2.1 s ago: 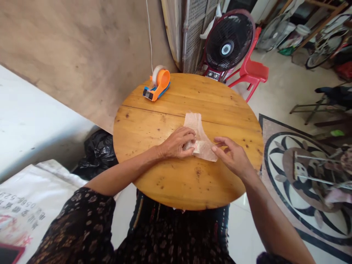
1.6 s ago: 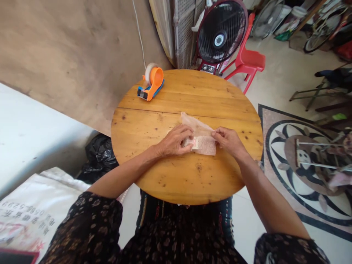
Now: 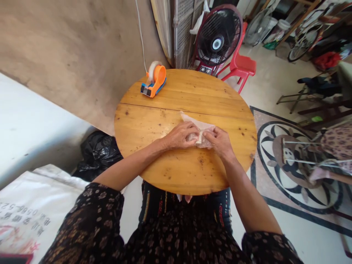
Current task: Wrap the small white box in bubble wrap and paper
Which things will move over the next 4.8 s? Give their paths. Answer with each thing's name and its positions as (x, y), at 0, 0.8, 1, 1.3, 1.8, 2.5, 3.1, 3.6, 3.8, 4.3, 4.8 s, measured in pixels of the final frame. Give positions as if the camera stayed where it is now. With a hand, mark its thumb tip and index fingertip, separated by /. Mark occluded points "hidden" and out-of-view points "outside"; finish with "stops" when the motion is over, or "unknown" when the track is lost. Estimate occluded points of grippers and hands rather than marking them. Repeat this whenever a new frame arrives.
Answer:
translucent bubble wrap sheet: (199, 132) (197, 128) (196, 128) (197, 128) (196, 127) (193, 127) (197, 123) (196, 124) (196, 125) stops
right hand: (203, 133)/(205, 133) (200, 135)/(202, 125) (200, 138)/(201, 125) (201, 140)/(200, 126) (204, 143)/(203, 122) (199, 118)/(199, 105) (202, 109)/(204, 109) (209, 112)/(202, 106) (206, 113)/(201, 109) (201, 114)/(196, 118) (198, 115)/(199, 116)

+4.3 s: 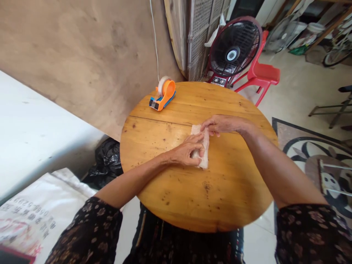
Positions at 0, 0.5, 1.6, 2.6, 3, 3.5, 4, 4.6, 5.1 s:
translucent bubble wrap sheet: (202, 145) (203, 146) (202, 144) (200, 142) (200, 141) (200, 144) (198, 150) (198, 157) (195, 158)
left hand: (198, 161)/(200, 157) (199, 161)/(200, 157) (199, 160)/(201, 158) (199, 159)/(201, 158) (201, 160)/(199, 158) (200, 160)/(199, 158) (198, 160)/(198, 157) (198, 158)/(195, 159) (194, 164)/(192, 165)
right hand: (210, 131)/(204, 135) (206, 131)/(207, 133) (204, 131)/(205, 131) (202, 126)/(204, 126) (202, 123)/(205, 124) (205, 132)/(209, 133) (203, 146)/(206, 147) (204, 159)/(206, 160) (202, 168)/(199, 168)

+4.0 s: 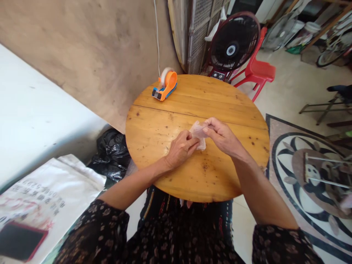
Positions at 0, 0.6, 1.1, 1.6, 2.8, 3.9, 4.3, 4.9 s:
translucent bubble wrap sheet: (199, 134) (198, 140) (195, 141) (197, 146) (196, 146) (194, 136) stops
small white box: hidden hidden hidden hidden (196, 149) (195, 139) stops
left hand: (198, 143)/(198, 142) (198, 142)/(195, 143) (194, 147)/(192, 148) (195, 147)/(198, 138) (192, 144)/(190, 143) (194, 139)/(190, 133) stops
right hand: (203, 129)/(206, 130) (204, 139)/(205, 141) (201, 149)/(199, 149) (200, 153)/(195, 154) (197, 156)/(196, 142) (198, 131)/(202, 138) (191, 127)/(193, 125) (195, 122)/(195, 125)

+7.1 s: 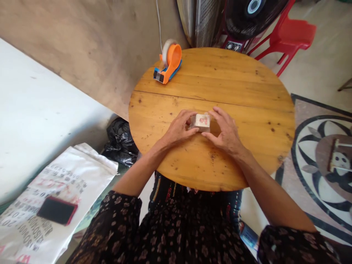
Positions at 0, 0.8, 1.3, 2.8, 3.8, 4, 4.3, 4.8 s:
translucent bubble wrap sheet: (201, 122) (202, 126) (201, 130) (202, 125) stops
left hand: (198, 130)/(198, 113) (197, 134)/(197, 110) (174, 172)/(176, 165) (201, 129)/(196, 113) unknown
right hand: (203, 132)/(207, 112) (203, 135)/(208, 109) (229, 173)/(232, 161) (205, 145)/(204, 132) unknown

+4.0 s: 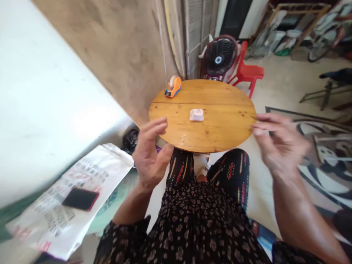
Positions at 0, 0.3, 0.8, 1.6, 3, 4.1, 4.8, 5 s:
left hand: (172, 148)/(169, 135) (190, 159)/(190, 155) (193, 146)/(194, 143) (206, 141)/(203, 138) (207, 142)/(206, 138) (207, 141)/(210, 139) (200, 138)/(206, 134) (204, 155)/(209, 145)
right hand: (252, 136)/(249, 132) (269, 143)/(262, 140) (206, 115)/(199, 112) (263, 143)/(259, 139) (264, 141)/(262, 141) (275, 163)/(273, 163) (255, 168)/(254, 169) (253, 169)/(255, 173)

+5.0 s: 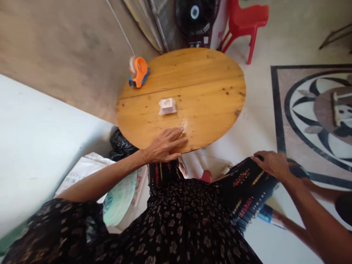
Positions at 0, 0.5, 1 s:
right hand: (251, 158)/(254, 160) (245, 152)/(247, 157) (243, 157)/(241, 162)

